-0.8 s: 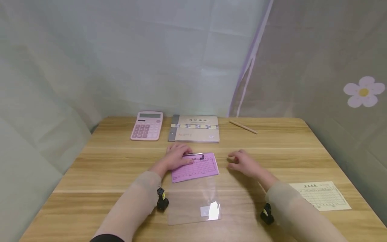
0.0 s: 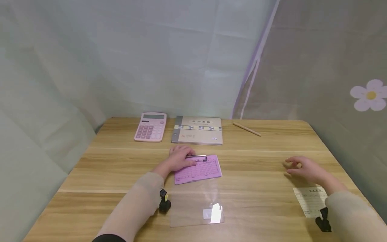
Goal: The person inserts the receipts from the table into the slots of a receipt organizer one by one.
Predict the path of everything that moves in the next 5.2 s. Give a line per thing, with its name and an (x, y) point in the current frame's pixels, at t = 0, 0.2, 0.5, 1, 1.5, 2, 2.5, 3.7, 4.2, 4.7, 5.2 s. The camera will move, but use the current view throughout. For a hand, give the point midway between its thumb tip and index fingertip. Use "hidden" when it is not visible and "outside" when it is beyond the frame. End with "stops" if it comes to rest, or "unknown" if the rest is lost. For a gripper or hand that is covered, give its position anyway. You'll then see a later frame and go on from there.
yellow paper receipt: (313, 200) (313, 200) (313, 200) (313, 200) (322, 202) (311, 194) (293, 184) (247, 167) (243, 160) (223, 163) (205, 176)
right hand: (279, 167) (294, 172) (312, 178) (328, 185) (329, 190) (318, 185) (299, 175) (250, 155) (245, 148) (229, 151) (211, 166)

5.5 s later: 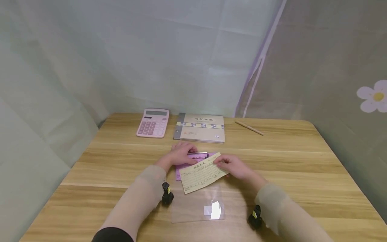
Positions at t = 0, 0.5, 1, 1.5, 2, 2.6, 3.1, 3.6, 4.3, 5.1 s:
yellow paper receipt: (203, 173) (201, 174) (200, 172) (199, 170) (198, 168) stops

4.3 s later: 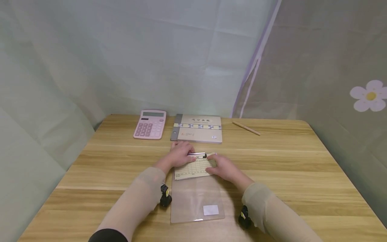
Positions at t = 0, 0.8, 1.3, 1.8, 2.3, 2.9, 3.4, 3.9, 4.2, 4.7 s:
right hand: (199, 164) (204, 165) (205, 165) (208, 168) (210, 161) (211, 161) (210, 158) (207, 166) stops

